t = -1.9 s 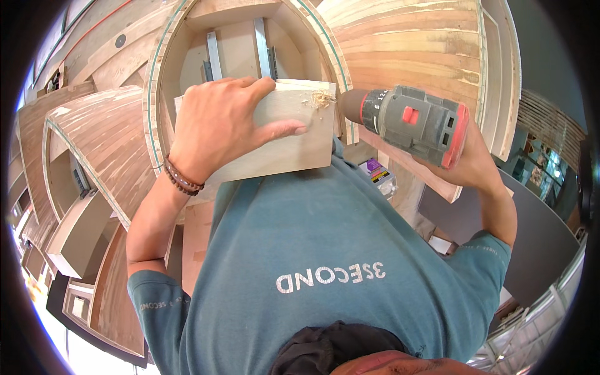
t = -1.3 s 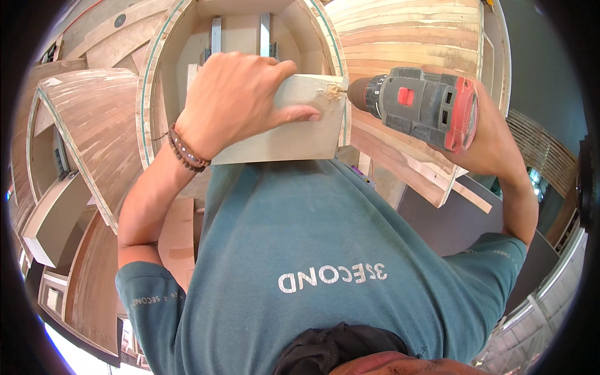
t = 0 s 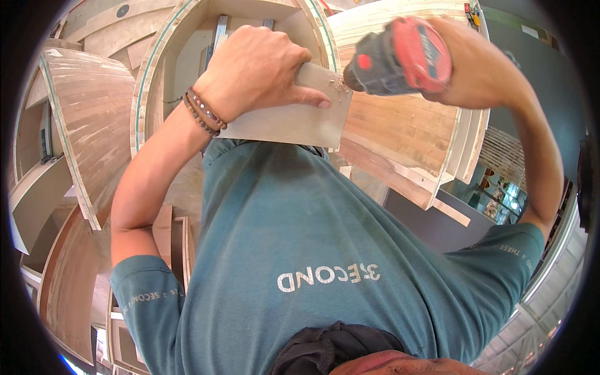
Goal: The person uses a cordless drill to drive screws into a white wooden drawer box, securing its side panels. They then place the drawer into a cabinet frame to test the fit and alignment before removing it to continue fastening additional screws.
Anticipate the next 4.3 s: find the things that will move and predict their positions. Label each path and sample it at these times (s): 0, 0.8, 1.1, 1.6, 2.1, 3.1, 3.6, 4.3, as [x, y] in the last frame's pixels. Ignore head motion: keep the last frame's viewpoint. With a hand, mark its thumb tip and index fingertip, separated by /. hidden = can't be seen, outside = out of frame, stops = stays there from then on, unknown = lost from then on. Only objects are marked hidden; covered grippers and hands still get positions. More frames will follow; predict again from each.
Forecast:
gray and red cordless drill: [396, 62] [381, 51] [410, 69] [412, 92] [412, 103] [402, 91] [408, 81] [404, 86]
left hand: [322, 103]/[286, 67] [307, 99]/[278, 59] [309, 101]/[281, 61] [310, 103]/[278, 62] [301, 105]/[272, 62] [304, 104]/[276, 62] [314, 105]/[278, 65] [311, 106]/[277, 65]
right hand: [423, 81]/[409, 30] [417, 83]/[397, 16] [431, 106]/[420, 45] [419, 125]/[429, 75] [411, 136]/[426, 88] [413, 130]/[419, 67] [421, 121]/[417, 62] [416, 128]/[415, 70]

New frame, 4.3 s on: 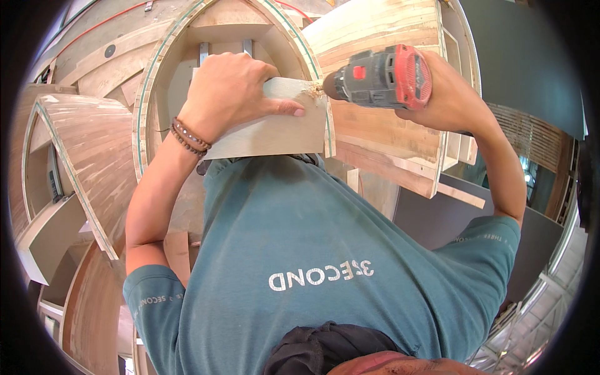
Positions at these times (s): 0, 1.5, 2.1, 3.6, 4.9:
gray and red cordless drill: [379, 78] [437, 198] [419, 191] [329, 45] [279, 50]
left hand: [296, 114]/[260, 82] [271, 126]/[256, 81] [270, 107]/[273, 56] [231, 100]/[199, 84] [251, 156]/[210, 97]
right hand: [397, 115]/[387, 61] [426, 209]/[427, 186] [405, 200]/[402, 181] [341, 98]/[338, 16] [287, 85]/[259, 36]

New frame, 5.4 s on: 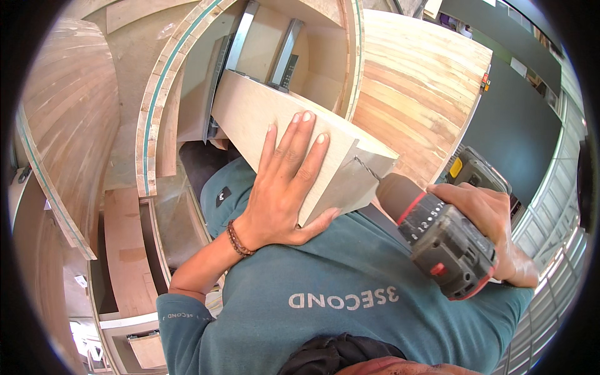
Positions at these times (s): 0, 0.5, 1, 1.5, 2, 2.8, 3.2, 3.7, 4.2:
gray and red cordless drill: [441, 236] [436, 216] [464, 197] [462, 185] [461, 190] [462, 191] [463, 189] [465, 213] [458, 228]
left hand: [333, 211]/[325, 135] [335, 202]/[312, 131] [334, 195]/[309, 131] [334, 195]/[311, 133] unknown
right hand: [434, 236]/[435, 191] [428, 237]/[429, 182] [446, 226]/[467, 183] [445, 214]/[465, 168] [444, 217]/[465, 170] [442, 221]/[468, 172] [452, 212]/[468, 170] [447, 224]/[446, 175] [438, 227]/[449, 183]

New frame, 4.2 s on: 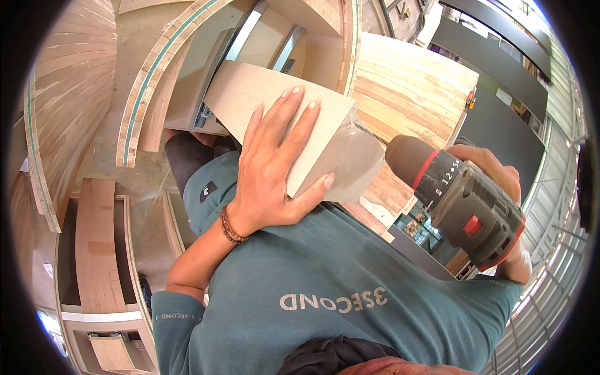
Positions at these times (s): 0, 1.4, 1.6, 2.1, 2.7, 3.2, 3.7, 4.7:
gray and red cordless drill: [461, 202] [482, 138] [472, 139] [445, 98] [435, 75] [433, 65] [441, 61] [465, 82]
left hand: [324, 177]/[315, 106] [327, 166]/[311, 99] [328, 165]/[310, 98] [328, 161]/[308, 99] stops
right hand: [439, 202]/[447, 156] [490, 169]/[499, 119] [474, 179]/[472, 121] [474, 157]/[465, 98] [463, 122]/[453, 65] [474, 110]/[454, 33] [490, 105]/[473, 29] [499, 135]/[496, 57]

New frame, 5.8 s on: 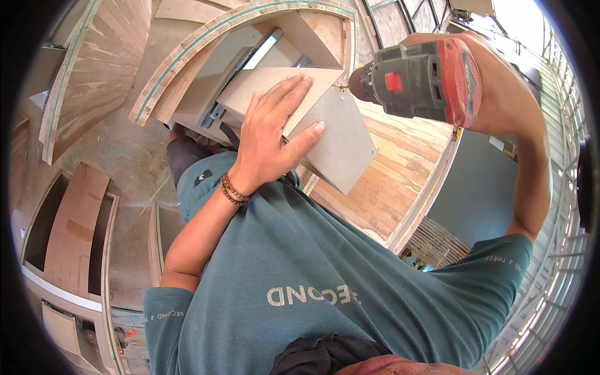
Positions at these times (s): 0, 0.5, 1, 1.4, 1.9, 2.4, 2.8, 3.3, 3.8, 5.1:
gray and red cordless drill: [417, 80] [407, 61] [436, 66] [434, 87] [409, 92] [430, 137] [407, 155] [400, 158] [412, 160] [415, 152]
left hand: [317, 130]/[307, 82] [320, 127]/[309, 82] [322, 128]/[309, 82] [319, 127]/[307, 81] [318, 124]/[304, 80] [317, 125]/[298, 80] [316, 139]/[293, 75] [321, 148]/[296, 81] unknown
right hand: [435, 108]/[421, 46] [432, 97]/[414, 46] [456, 108]/[441, 44] [446, 120]/[448, 70] [422, 121]/[424, 78] [416, 167]/[417, 138] [388, 177]/[390, 162] [385, 183]/[378, 168] [394, 185]/[391, 170] [399, 178]/[396, 166]

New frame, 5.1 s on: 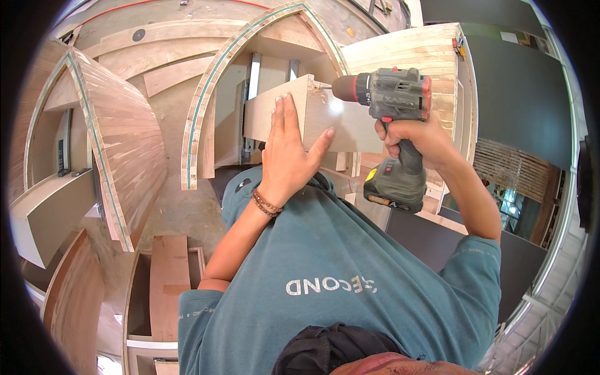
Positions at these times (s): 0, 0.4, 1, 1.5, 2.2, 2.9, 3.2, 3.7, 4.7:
gray and red cordless drill: [396, 105] [393, 98] [406, 88] [383, 67] [352, 44] [382, 58] [367, 52] [374, 58] [372, 60]
right hand: [392, 136]/[385, 126] [392, 129]/[389, 119] [404, 118]/[400, 92] [400, 95]/[387, 62] [394, 67]/[366, 29] [406, 88]/[390, 40] [401, 77]/[382, 43] [399, 85]/[392, 53] [390, 84]/[382, 46]

